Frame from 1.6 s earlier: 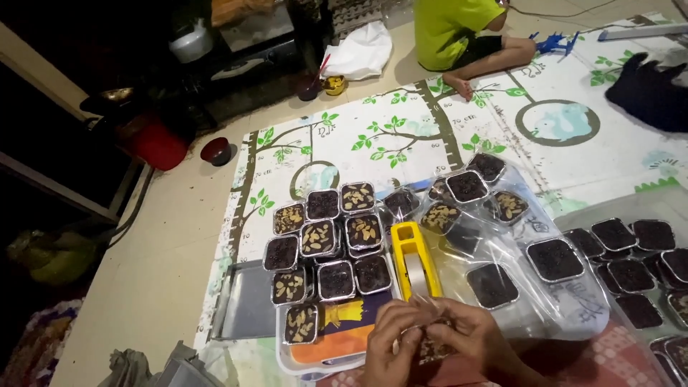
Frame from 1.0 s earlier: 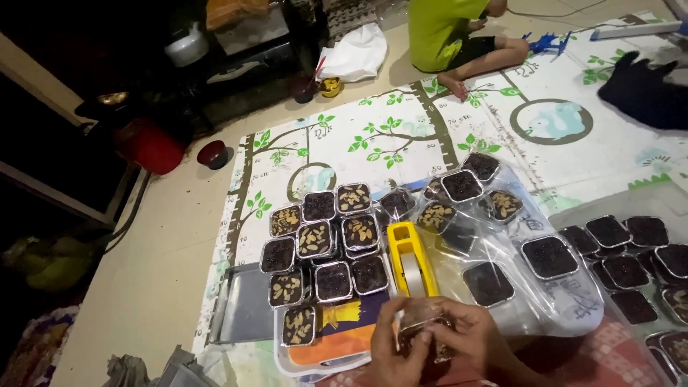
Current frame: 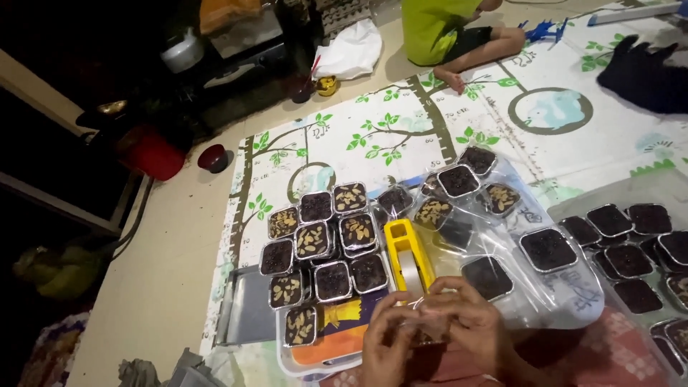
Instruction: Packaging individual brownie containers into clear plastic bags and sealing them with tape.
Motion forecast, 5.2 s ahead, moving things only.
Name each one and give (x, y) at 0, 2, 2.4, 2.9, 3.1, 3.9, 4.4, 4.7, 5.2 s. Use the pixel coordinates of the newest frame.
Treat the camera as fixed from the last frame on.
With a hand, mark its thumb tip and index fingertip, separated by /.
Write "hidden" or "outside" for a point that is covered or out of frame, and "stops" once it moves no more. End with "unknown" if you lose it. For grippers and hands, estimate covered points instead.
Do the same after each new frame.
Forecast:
almond brownie in foil cup and clear bag: (428, 327) (420, 381) (421, 385) (409, 368) (411, 370) (418, 310) (362, 320) (407, 355) (395, 331)
left hand: (417, 327)/(418, 321) (399, 374)/(389, 360) outside (417, 360)/(405, 359) (423, 370)/(411, 359) (422, 343)/(404, 315) (376, 351)/(359, 337) (391, 380)/(414, 349) (381, 358)/(382, 324)
right hand: (434, 328)/(423, 314) outside/(441, 386) (465, 374)/(468, 382) (433, 374)/(449, 367) (441, 380)/(454, 369) (420, 334)/(434, 335) (461, 299)/(455, 285) (431, 307)/(433, 313) (442, 329)/(440, 325)

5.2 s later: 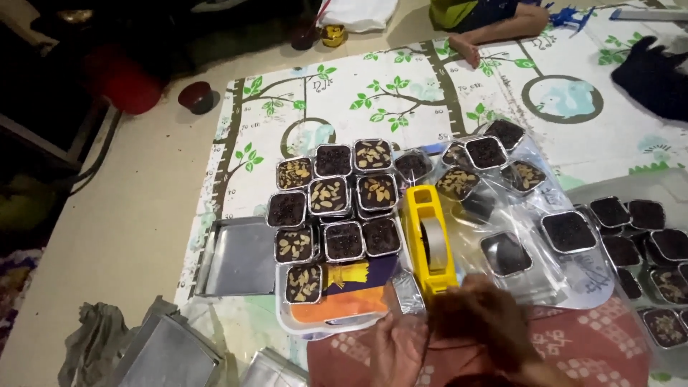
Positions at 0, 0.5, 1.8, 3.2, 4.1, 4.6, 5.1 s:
almond brownie in foil cup and clear bag: (406, 295) (422, 305) (417, 312) (417, 298) (422, 301) (407, 323) (401, 310)
left hand: (391, 319)/(392, 288) (401, 328)/(401, 314) (402, 335)/(407, 305) (424, 322)/(406, 289) (411, 316)/(409, 288) (397, 342)/(390, 294) (381, 324)/(392, 289)
right hand: (458, 297)/(453, 293) (485, 326)/(479, 311) (442, 278)/(444, 287) (425, 330)/(446, 334) (494, 303)/(458, 250) (439, 284)/(440, 290) (446, 315)/(456, 327)

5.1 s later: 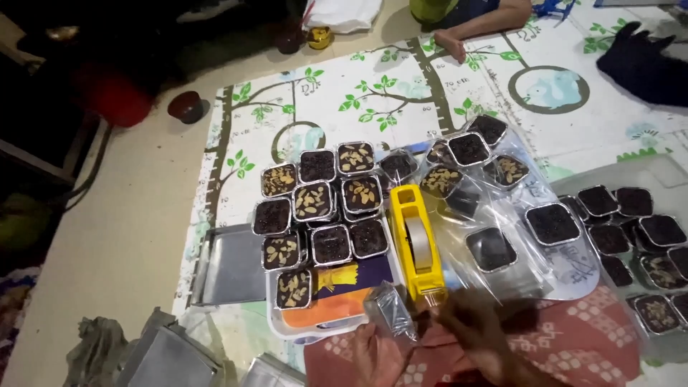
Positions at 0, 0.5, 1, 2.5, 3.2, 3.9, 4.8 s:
almond brownie in foil cup and clear bag: (391, 313) (405, 332) (420, 342) (414, 304) (372, 321) (385, 314) (393, 330)
left hand: (372, 328)/(382, 292) (393, 359)/(388, 319) (414, 368)/(413, 325) (399, 315)/(389, 280) (346, 332)/(363, 292) (359, 318)/(400, 295) (403, 337)/(381, 302)
right hand: (435, 315)/(445, 327) (491, 318)/(475, 309) (446, 336)/(473, 338) (449, 313)/(415, 285) (446, 269)/(445, 272) (445, 315)/(452, 319) (420, 343)/(434, 333)

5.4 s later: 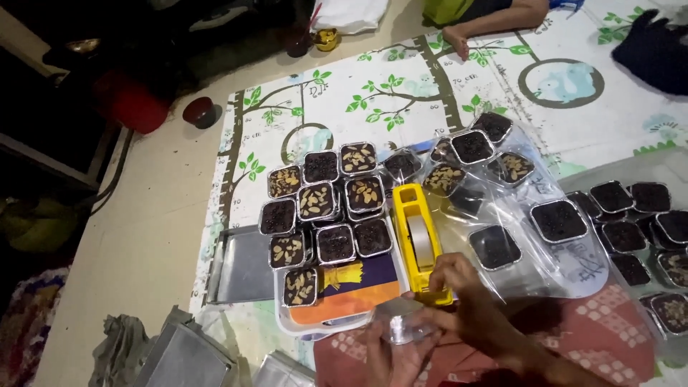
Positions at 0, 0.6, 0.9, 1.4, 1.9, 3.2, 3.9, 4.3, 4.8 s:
almond brownie in foil cup and clear bag: (403, 320) (401, 324) (404, 317) (398, 322) (399, 329) (394, 319) (381, 256) (387, 233) (381, 234)
left hand: (379, 320)/(408, 296) (376, 323)/(406, 299) (376, 316)/(399, 298) (372, 325)/(401, 297) (402, 338)/(399, 295) (412, 332)/(357, 276) (392, 272)/(369, 219) (379, 249)/(394, 204) (371, 259)/(387, 213)
right hand: (415, 321)/(437, 296) (452, 276)/(442, 277) (430, 272)/(436, 282) (440, 322)/(436, 319) (419, 343)/(448, 342) (463, 289)/(445, 260) unknown

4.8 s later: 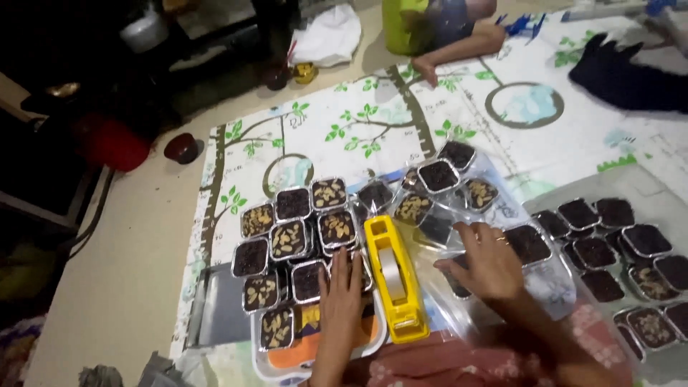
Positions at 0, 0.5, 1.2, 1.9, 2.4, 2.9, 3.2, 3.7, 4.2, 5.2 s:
almond brownie in foil cup and clear bag: (412, 207) (412, 207) (412, 207) (412, 207) (414, 210) (421, 217) (427, 222) (439, 268) (408, 296) (401, 314)
left hand: (344, 300)/(356, 253) (347, 308)/(347, 261) (356, 308)/(345, 275) (438, 238)/(438, 225) (438, 242)/(433, 237) (399, 206)/(406, 203) (406, 209)/(409, 200) (409, 255)/(415, 254) (396, 288)/(392, 289) (387, 293)/(377, 301)
right hand: (439, 266)/(458, 227) (431, 266)/(433, 221) (431, 251)/(418, 219) (519, 240)/(551, 194) (534, 247)/(560, 200) (503, 251)/(537, 207) (499, 250)/(539, 201) (448, 263)/(452, 235) (418, 272)/(417, 266) (431, 289)/(424, 270)

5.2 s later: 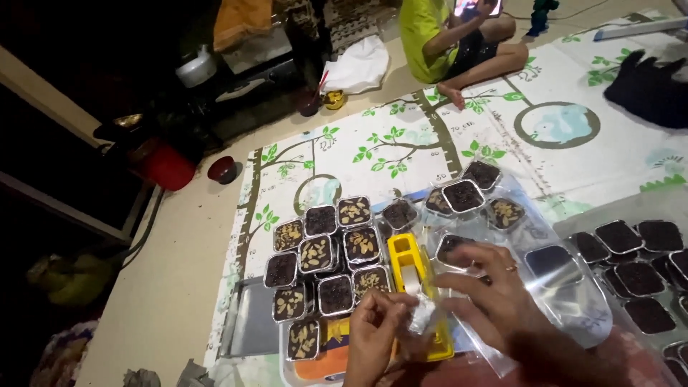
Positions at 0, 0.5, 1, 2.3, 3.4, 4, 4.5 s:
almond brownie in foil cup and clear bag: (417, 331) (419, 330) (415, 329) (392, 322) (422, 340) (430, 329) (428, 341)
left hand: (403, 309)/(392, 315) (399, 298)/(393, 303) (400, 291)/(393, 298) (379, 325)/(354, 264) (396, 325)/(385, 305) (402, 338)/(349, 293) (398, 340)/(401, 337)
right hand: (445, 306)/(438, 287) (435, 295)/(434, 281) (438, 309)/(443, 307) (460, 299)/(451, 283) (438, 326)/(441, 279) (447, 305)/(454, 265) (433, 317)/(440, 269)

